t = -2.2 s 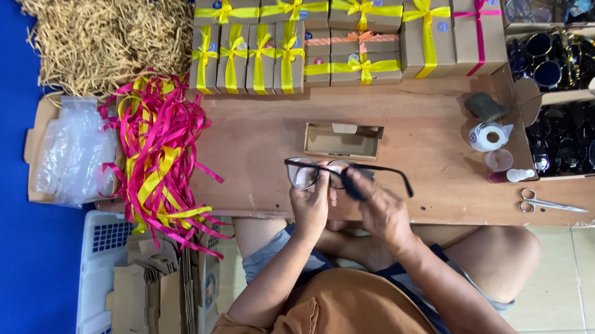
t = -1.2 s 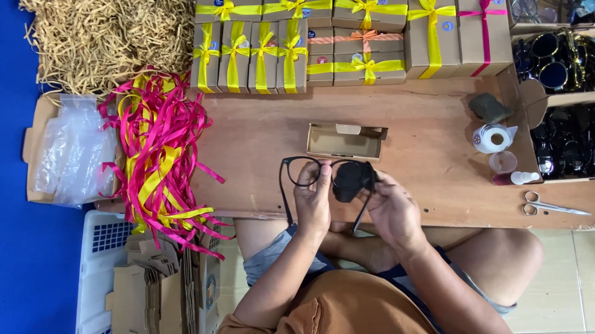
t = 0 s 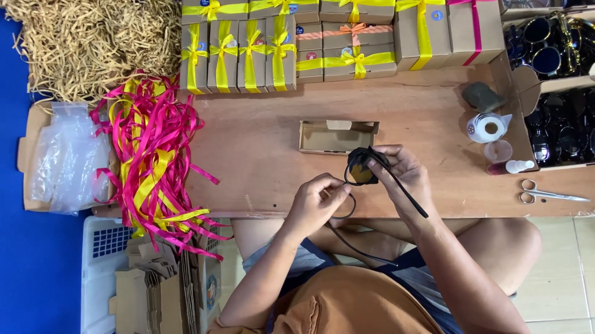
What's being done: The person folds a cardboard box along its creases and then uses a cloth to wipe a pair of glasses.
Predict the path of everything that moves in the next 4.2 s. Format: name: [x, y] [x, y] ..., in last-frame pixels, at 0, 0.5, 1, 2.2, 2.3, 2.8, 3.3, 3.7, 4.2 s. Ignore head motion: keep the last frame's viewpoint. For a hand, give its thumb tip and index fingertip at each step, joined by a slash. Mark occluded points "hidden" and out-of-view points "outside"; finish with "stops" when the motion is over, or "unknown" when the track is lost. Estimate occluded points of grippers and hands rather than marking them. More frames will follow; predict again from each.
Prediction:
black-framed glasses: [352, 186] [351, 177] [355, 180] [359, 182] [355, 179] [352, 170] [346, 172] [348, 170] [341, 165]
black cleaning cloth: [363, 164] [389, 154] [372, 171] [366, 176] [379, 162] [361, 191] [355, 185] [357, 184] [372, 181]
left hand: [348, 190]/[347, 191] [348, 181]/[350, 186] [352, 182]/[353, 187] [351, 186]/[355, 188] [348, 182]/[351, 184] [346, 172]/[350, 167] [340, 174]/[345, 168] [342, 174]/[347, 168] [334, 168]/[341, 164]
right hand: [370, 162]/[373, 152] [401, 154]/[404, 152] [372, 169]/[376, 162] [370, 178]/[368, 171] [386, 167]/[387, 160] [362, 193]/[366, 187] [351, 184]/[353, 180] [358, 184]/[357, 179] [387, 178]/[385, 178]

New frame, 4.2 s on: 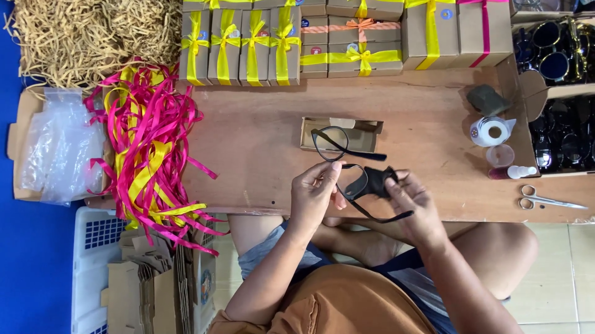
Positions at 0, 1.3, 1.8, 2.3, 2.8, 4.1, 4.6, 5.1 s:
black-framed glasses: [345, 165] [352, 170] [347, 166] [356, 172] [349, 175] [357, 176] [355, 179] [336, 170]
black cleaning cloth: [375, 182] [359, 188] [379, 177] [362, 192] [366, 193] [365, 190] [375, 180] [390, 183]
left hand: [337, 168]/[345, 164] [350, 174]/[356, 179] [340, 172]/[346, 172] [354, 174]/[352, 179] [346, 176]/[346, 180] [353, 181]/[354, 184] [355, 182]/[353, 187] [335, 174]/[335, 184]
right hand: [389, 180]/[388, 179] [358, 197]/[355, 190] [395, 176]/[393, 174] [388, 185]/[380, 184] [391, 188]/[381, 183] [381, 185]/[375, 185] [395, 180]/[381, 164] [398, 187]/[398, 183]

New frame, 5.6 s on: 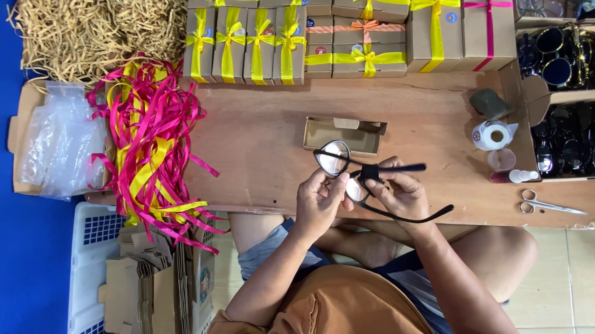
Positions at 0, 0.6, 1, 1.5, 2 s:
black-framed glasses: [348, 173] [353, 174] [351, 175] [354, 179] [354, 185]
black cleaning cloth: [370, 176] [365, 196] [366, 186] [385, 179] [365, 176]
left hand: [350, 176]/[346, 194] [350, 176]/[347, 191] [348, 177]/[350, 187] [352, 180]/[347, 188] [351, 191]/[346, 196]
right hand: [366, 185]/[370, 178] [364, 205]/[362, 201] [357, 185]/[367, 182] [376, 177]/[386, 181] [355, 171]/[370, 160]

